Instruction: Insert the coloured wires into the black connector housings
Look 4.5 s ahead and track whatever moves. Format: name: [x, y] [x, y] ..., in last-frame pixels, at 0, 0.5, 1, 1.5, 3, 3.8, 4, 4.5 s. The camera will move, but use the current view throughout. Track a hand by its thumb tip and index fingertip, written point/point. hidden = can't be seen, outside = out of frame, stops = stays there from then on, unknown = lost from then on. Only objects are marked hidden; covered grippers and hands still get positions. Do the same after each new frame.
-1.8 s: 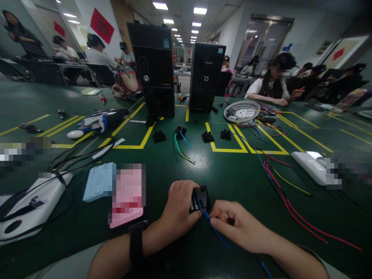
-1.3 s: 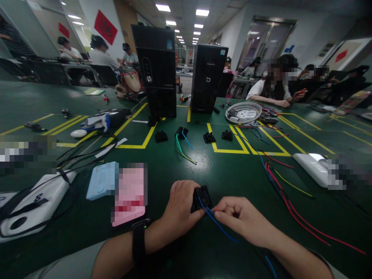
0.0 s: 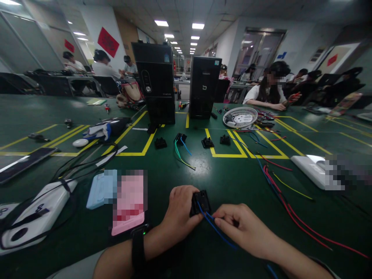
long blue wire: [215, 219] [216, 223] [273, 235] [333, 193] [249, 170] [249, 170] [249, 170] [247, 159]
right hand: [215, 221]/[215, 227] [218, 228]/[214, 226] [274, 177]/[268, 170] [327, 140]/[331, 122] [226, 141]/[228, 138] [224, 140]/[226, 137] [224, 140]/[226, 137] [213, 181]/[216, 181]

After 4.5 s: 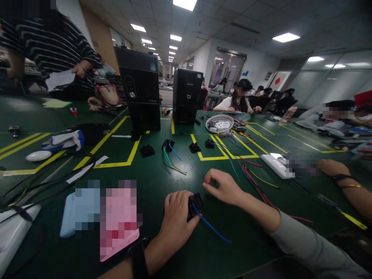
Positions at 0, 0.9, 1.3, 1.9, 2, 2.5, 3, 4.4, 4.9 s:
blue wire: [210, 227] [197, 211] [201, 208] [201, 208] [202, 209] [206, 198] [240, 151] [219, 136] hidden
right hand: [205, 183]/[208, 183] [202, 217]/[196, 216] [208, 211]/[204, 212] [208, 212]/[203, 212] [207, 211]/[203, 211] [215, 203]/[210, 199] [244, 154]/[239, 149] [211, 141]/[213, 139] [209, 141]/[210, 139]

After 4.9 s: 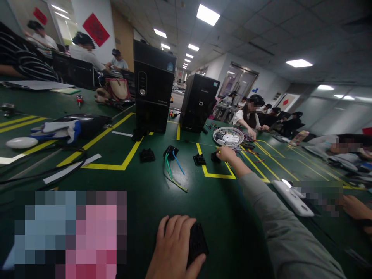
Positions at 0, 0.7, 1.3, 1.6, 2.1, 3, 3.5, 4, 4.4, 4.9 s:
black connector housing: [198, 242] [201, 212] [203, 178] [199, 164] [204, 169] stops
black connector housing with green wires: [171, 153] [171, 153] [171, 153] [171, 153] [173, 160] [184, 213] [189, 229] [189, 234] stops
short blue wire: [178, 164] [178, 164] [178, 164] [178, 164] [179, 170] [207, 231] [212, 239] [208, 248] [212, 239] [211, 243]
left hand: [196, 252]/[198, 223] [197, 238]/[192, 209] [208, 270]/[200, 215] [211, 268]/[200, 216] [197, 254]/[195, 212] [182, 230]/[183, 205] [187, 249]/[192, 213] [190, 248]/[194, 218] [192, 250]/[195, 226] [194, 251]/[196, 229]
right hand: [216, 155]/[217, 152] [203, 210]/[195, 198] [208, 183]/[199, 173] [195, 168]/[192, 160] [180, 176]/[178, 177] [208, 240]/[195, 229] [218, 243]/[204, 239] [210, 254]/[202, 248] [215, 244]/[212, 248] [214, 248]/[213, 254]

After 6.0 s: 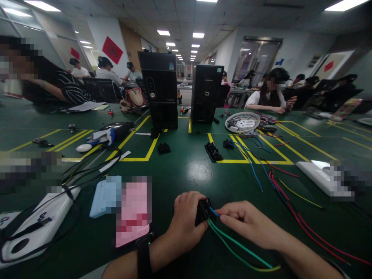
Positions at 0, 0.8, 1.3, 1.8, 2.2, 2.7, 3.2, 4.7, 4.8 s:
right hand: [220, 218]/[219, 228] [220, 221]/[220, 229] [223, 214]/[220, 223] [225, 220]/[222, 225] [222, 218]/[219, 223] [224, 213]/[220, 219] [226, 217]/[222, 221] [221, 215]/[221, 227] [221, 220]/[221, 231]

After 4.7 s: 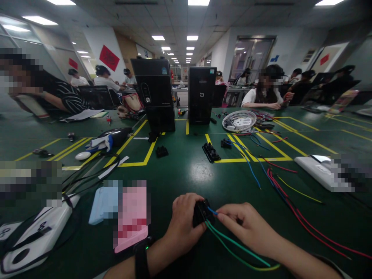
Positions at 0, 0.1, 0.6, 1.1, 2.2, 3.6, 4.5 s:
short blue wire: [215, 214] [215, 216] [216, 211] [219, 212] [222, 220] [220, 219] [233, 159]
right hand: [218, 215]/[218, 228] [218, 220]/[218, 231] [220, 215]/[219, 225] [223, 214]/[221, 222] [218, 220]/[214, 221] [222, 219]/[217, 218] [235, 162]/[231, 158]

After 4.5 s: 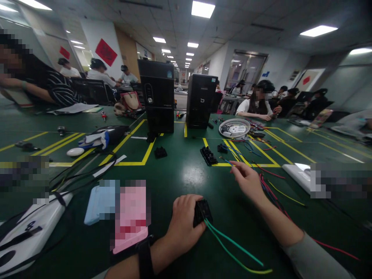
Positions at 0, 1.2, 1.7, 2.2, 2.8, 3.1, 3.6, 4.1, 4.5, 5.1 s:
short blue wire: [231, 163] [219, 154] [221, 158] [218, 156] [216, 155] [216, 154] [216, 152] [216, 153] [225, 153] [225, 153]
right hand: [233, 166]/[229, 162] [222, 155]/[218, 154] [222, 158]/[217, 153] [220, 157]/[214, 152] [217, 154]/[213, 152] [217, 154]/[214, 151] [217, 151]/[213, 150] [217, 154]/[213, 151] [222, 147]/[222, 148] [215, 232]/[212, 243]

